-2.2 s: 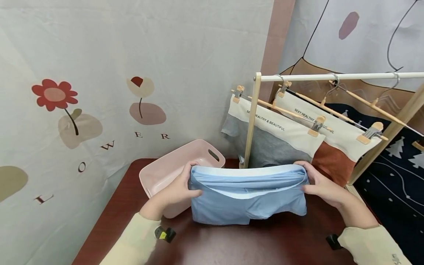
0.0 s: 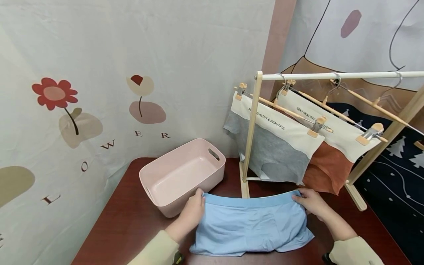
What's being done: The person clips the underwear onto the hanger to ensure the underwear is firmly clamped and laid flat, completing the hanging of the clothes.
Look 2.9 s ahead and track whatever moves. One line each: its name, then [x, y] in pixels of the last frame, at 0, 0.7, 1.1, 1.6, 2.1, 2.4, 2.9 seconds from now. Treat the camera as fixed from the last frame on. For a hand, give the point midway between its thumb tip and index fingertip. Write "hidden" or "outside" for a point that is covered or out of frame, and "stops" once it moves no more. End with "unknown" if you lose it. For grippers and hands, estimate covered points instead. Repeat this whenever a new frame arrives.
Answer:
left hand: [198, 197] [202, 194] [199, 196] [199, 198] [207, 201] [216, 210] [223, 224]
right hand: [286, 196] [284, 195] [284, 195] [283, 193] [281, 196] [272, 205] [268, 219]

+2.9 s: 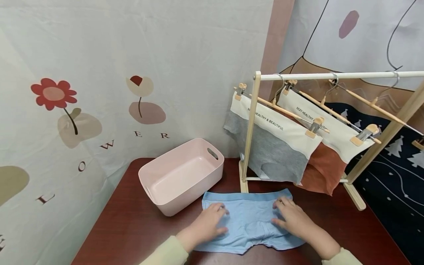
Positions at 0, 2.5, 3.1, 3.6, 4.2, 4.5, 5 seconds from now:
left hand: [222, 224] [223, 217] [225, 219] [239, 250] [238, 244] [237, 197] [234, 156]

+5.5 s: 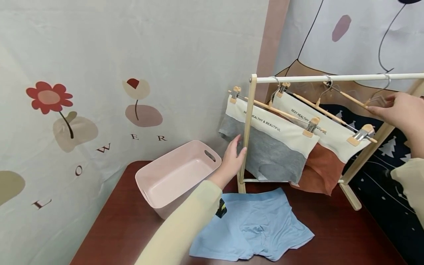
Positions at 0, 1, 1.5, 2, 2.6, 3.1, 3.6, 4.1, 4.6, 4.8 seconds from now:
wooden clip hanger: [367, 107] [366, 107] [367, 102] [373, 119] [369, 148] [366, 184] [360, 210] [322, 224] [271, 215] [258, 206]
left hand: [237, 141] [241, 136] [241, 135] [241, 135] [241, 135] [235, 143] [221, 183] [196, 209] [195, 207] [195, 205]
right hand: [373, 100] [360, 104] [360, 100] [367, 116] [359, 149] [361, 182] [352, 210] [318, 225] [263, 215] [253, 206]

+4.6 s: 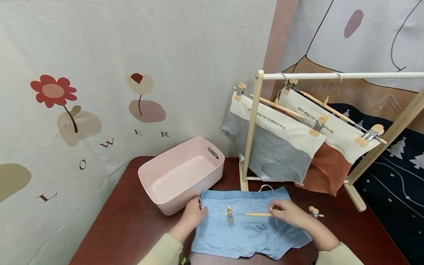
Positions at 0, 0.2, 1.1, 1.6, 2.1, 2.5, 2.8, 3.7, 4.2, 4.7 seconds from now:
light blue boxer briefs: [250, 224] [250, 223] [249, 223] [249, 223] [249, 223] [247, 226] [239, 226] [243, 226] [246, 224] [248, 224]
wooden clip hanger: [273, 214] [260, 205] [243, 190] [243, 189] [243, 189] [244, 190] [244, 190] [246, 188] stops
left hand: [197, 203] [197, 202] [198, 203] [198, 202] [198, 202] [198, 202] [198, 202] [204, 195] stops
right hand: [265, 213] [255, 205] [238, 190] [237, 190] [239, 188] [215, 193] [204, 190] [206, 185] [207, 183] [210, 186]

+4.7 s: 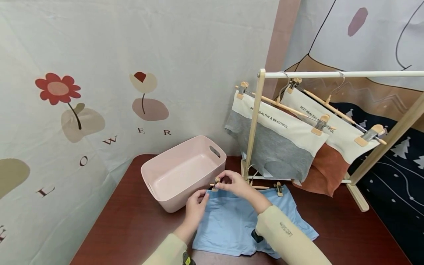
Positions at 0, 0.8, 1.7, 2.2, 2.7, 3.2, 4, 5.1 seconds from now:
left hand: [203, 193] [203, 194] [203, 193] [201, 192] [200, 191] [199, 193] [200, 198] [260, 196]
right hand: [211, 184] [210, 185] [210, 184] [210, 183] [210, 184] [208, 186] [246, 203] unknown

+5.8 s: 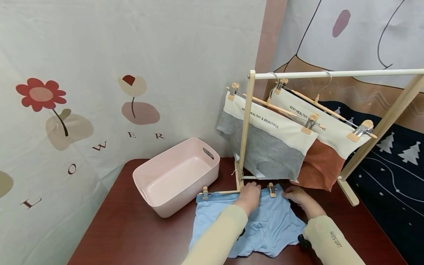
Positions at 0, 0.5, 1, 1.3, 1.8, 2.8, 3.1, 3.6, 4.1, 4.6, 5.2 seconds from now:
left hand: [254, 192] [260, 189] [265, 184] [266, 180] [269, 189] [267, 173] [266, 174] stops
right hand: [279, 195] [279, 193] [276, 189] [274, 190] [271, 194] [273, 190] [278, 187] [284, 186] [282, 187] [280, 189] [278, 185]

